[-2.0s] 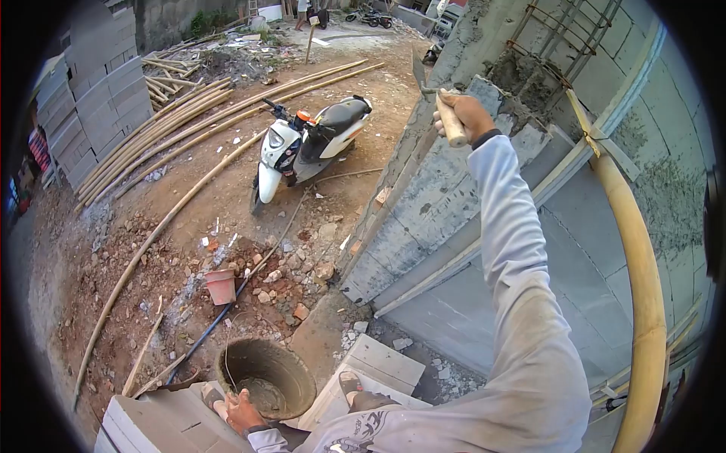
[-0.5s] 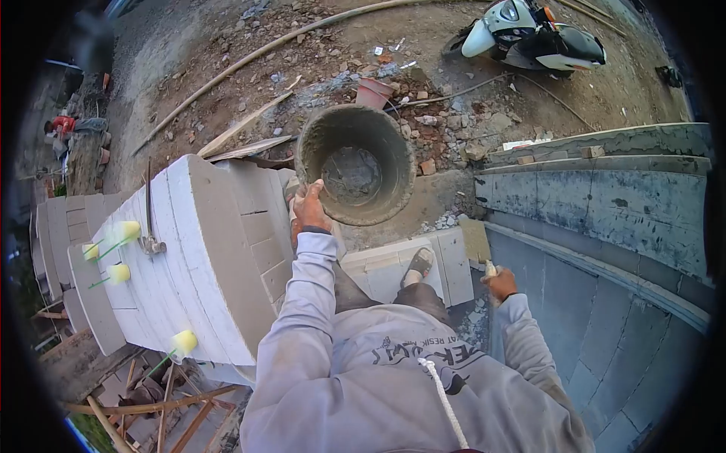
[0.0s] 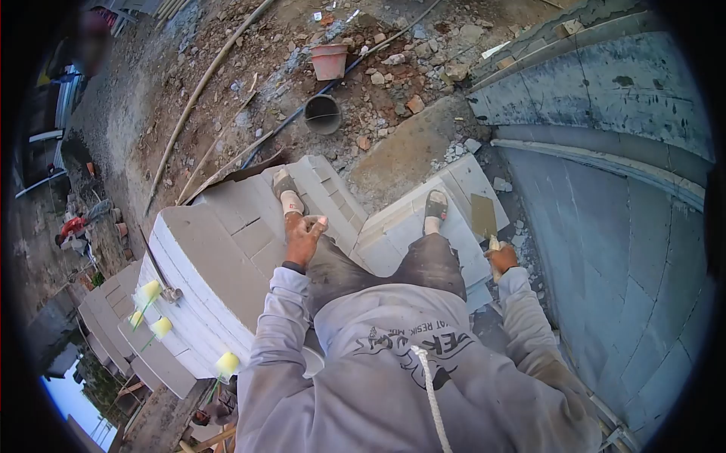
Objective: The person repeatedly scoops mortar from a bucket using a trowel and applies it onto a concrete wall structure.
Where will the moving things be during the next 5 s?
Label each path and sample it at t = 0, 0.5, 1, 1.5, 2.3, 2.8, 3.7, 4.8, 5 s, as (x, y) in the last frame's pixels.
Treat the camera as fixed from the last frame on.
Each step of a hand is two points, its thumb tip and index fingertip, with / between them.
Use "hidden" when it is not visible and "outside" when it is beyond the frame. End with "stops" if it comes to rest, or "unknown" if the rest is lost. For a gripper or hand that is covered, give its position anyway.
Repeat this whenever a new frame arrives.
steel trowel with wooden handle: (488, 226) (502, 250) (498, 270) (450, 285) (466, 266) (496, 205) (133, 354) (249, 285) (245, 255)
bucket of mortar with wire handle: hidden hidden (430, 289) (430, 289) (463, 266) (502, 215) (232, 311) (231, 307) (228, 312)
left hand: (318, 218)/(317, 220) (305, 232)/(298, 232) (290, 234)/(286, 233) (388, 200)/(377, 198) (351, 208)/(343, 209) (411, 252)/(405, 232) (218, 328)/(216, 321) (224, 348)/(254, 350) (228, 354)/(260, 357)
right hand: (487, 254)/(494, 252) (502, 275)/(507, 273) (483, 292)/(484, 293) (436, 302)/(440, 303) (456, 289)/(459, 288) (488, 241)/(494, 242) (184, 366)/(186, 338) (277, 286)/(261, 270) (271, 259)/(265, 248)

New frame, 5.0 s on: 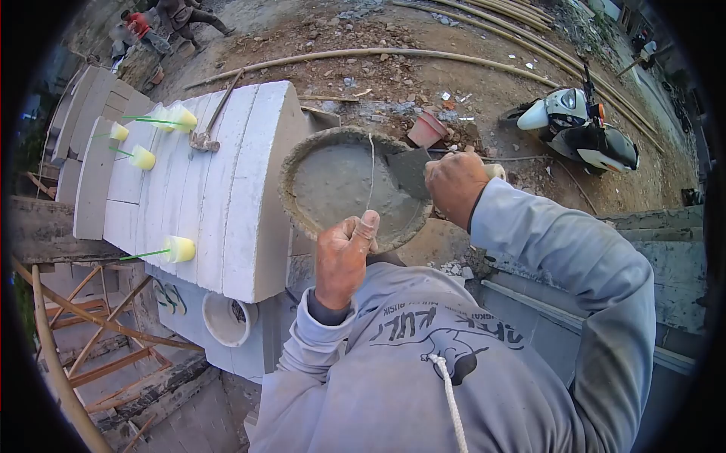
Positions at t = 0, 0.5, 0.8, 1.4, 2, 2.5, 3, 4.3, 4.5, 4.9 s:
steel trowel with wooden handle: (422, 172) (409, 213) (403, 212) (458, 214) hidden (706, 269) (386, 176) (388, 206) (387, 205) (382, 212)
bucket of mortar with wire handle: (355, 190) (346, 194) (345, 195) (356, 191) (352, 193) (350, 202) (318, 205) (321, 205) (321, 205) (329, 200)
left hand: (368, 212)/(368, 247) (349, 217)/(358, 251) (339, 214)/(350, 249) (322, 204)/(331, 238) (302, 190)/(307, 214) (310, 200)/(316, 235) (321, 224)/(331, 258) unknown
right hand: (445, 191)/(446, 182) (434, 227)/(441, 218) (442, 231)/(447, 221) (499, 248)/(504, 227) unknown

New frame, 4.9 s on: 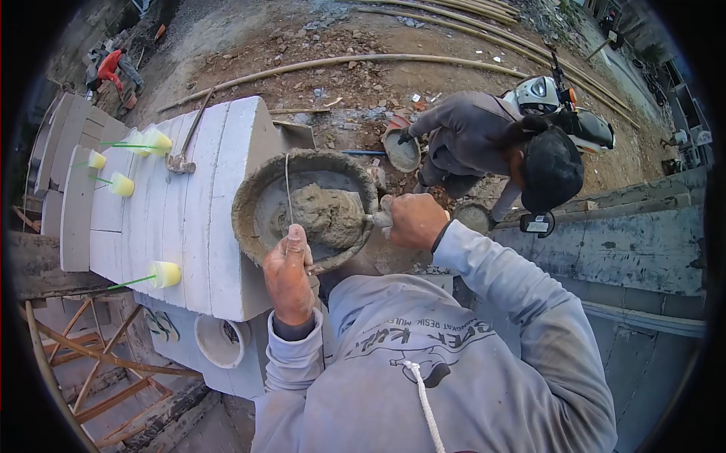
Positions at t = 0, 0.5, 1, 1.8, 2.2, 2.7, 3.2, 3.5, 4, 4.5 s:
steel trowel with wooden handle: (358, 217) (362, 216) (365, 212) (363, 214) (367, 215) (370, 215) (370, 213) (371, 213) (368, 213) (379, 201)
bucket of mortar with wire handle: (304, 211) (308, 210) (315, 205) (329, 201) (333, 200) (339, 200) (342, 200) (345, 200) (341, 198) (321, 200)
left hand: (291, 225)/(305, 260) (294, 222)/(307, 255) (297, 219)/(310, 251) (297, 216)/(303, 248) (290, 219)/(296, 248) (296, 212)/(299, 240) (298, 211)/(301, 239) (299, 211)/(300, 238) (300, 207)/(305, 236) (303, 210)/(309, 240)
right hand: (392, 229)/(398, 213) (401, 226)/(403, 212) (405, 223)/(406, 211) (402, 223)/(402, 215) (400, 225)/(401, 216) (401, 227)/(403, 219) (402, 226)/(403, 217) (403, 226)/(403, 219) (405, 226)/(406, 217) (426, 214)/(431, 207)

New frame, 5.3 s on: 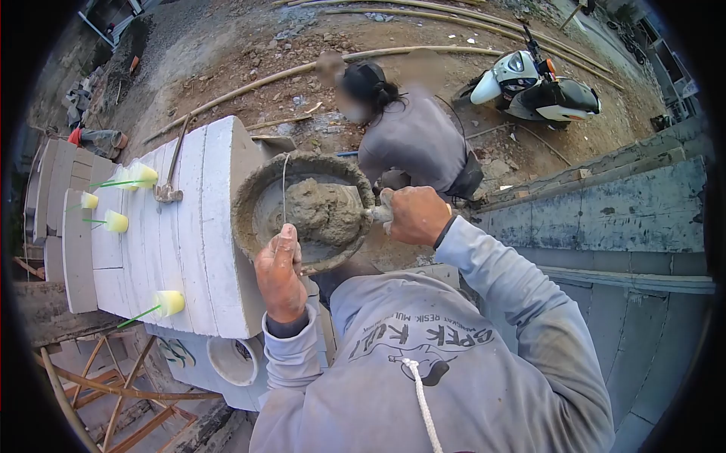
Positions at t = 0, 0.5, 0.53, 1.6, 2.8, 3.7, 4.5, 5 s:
steel trowel with wooden handle: (356, 213) (368, 209) (371, 208) hidden (362, 220) (359, 218) (698, 199) hidden
bucket of mortar with wire handle: (302, 213) (298, 213) (299, 212) (321, 213) (298, 206) (356, 203) (341, 208) (364, 210)
left hand: (284, 227)/(295, 252) (282, 225)/(292, 255) (283, 226)/(293, 255) (258, 212)/(269, 232) (328, 222)/(342, 252) (293, 213)/(299, 238) (306, 226)/(292, 207) (297, 203)/(300, 233)
right hand: (396, 219)/(396, 204) (413, 218)/(414, 203) (416, 217)/(417, 203) unknown

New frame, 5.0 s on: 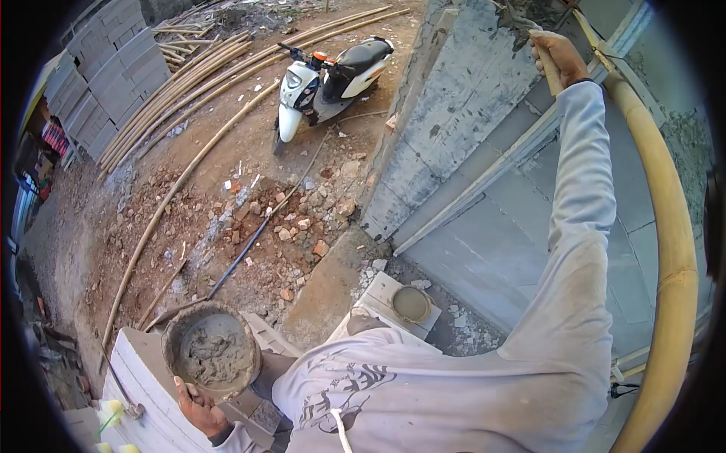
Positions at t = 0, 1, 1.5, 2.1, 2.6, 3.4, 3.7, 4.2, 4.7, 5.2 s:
steel trowel with wooden handle: (522, 25) (218, 336) (229, 347) (219, 332) (390, 102) (378, 82) (221, 298) (205, 330) (211, 349) (232, 333)
bucket of mortar with wire handle: (212, 350) (174, 372) (171, 374) (175, 373) (200, 357) (209, 343) (201, 347) (174, 377) (173, 385) (180, 374)
left hand: (173, 380)/(190, 395) (197, 373)/(215, 384) (176, 383)/(195, 393) (170, 387)/(190, 396) (186, 387)/(183, 380) (173, 373)/(188, 384) (175, 374)/(190, 383) (199, 376)/(219, 388) (182, 392)/(203, 402) (176, 390)/(197, 400)
right hand: (527, 33)/(529, 44) (227, 336)/(228, 330) (245, 338)/(243, 331) (248, 323)/(243, 309) (452, 129)/(450, 121) (421, 95)/(427, 92) (248, 277)/(244, 269) (225, 332)/(223, 323) (229, 343)/(229, 334) (260, 322)/(262, 309)

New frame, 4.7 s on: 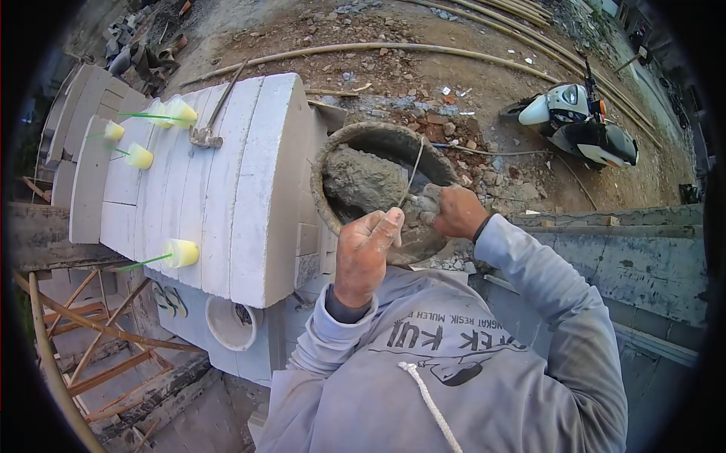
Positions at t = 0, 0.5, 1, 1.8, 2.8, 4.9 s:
steel trowel with wooden handle: (402, 195) (456, 215) (693, 267) (645, 203) (409, 209) hidden
bucket of mortar with wire handle: (386, 193) (404, 192) (404, 202) (423, 200) (391, 189) (424, 204)
left hand: (395, 211)/(393, 243) (377, 198)/(381, 231) (363, 217)/(352, 197) (372, 185)/(375, 214) (463, 236)/(447, 261) (364, 170)/(369, 203)
right hand: (431, 214)/(437, 207) (493, 241)/(501, 234) (683, 313)/(683, 308) (652, 248)/(656, 238) (436, 228)/(443, 221) unknown

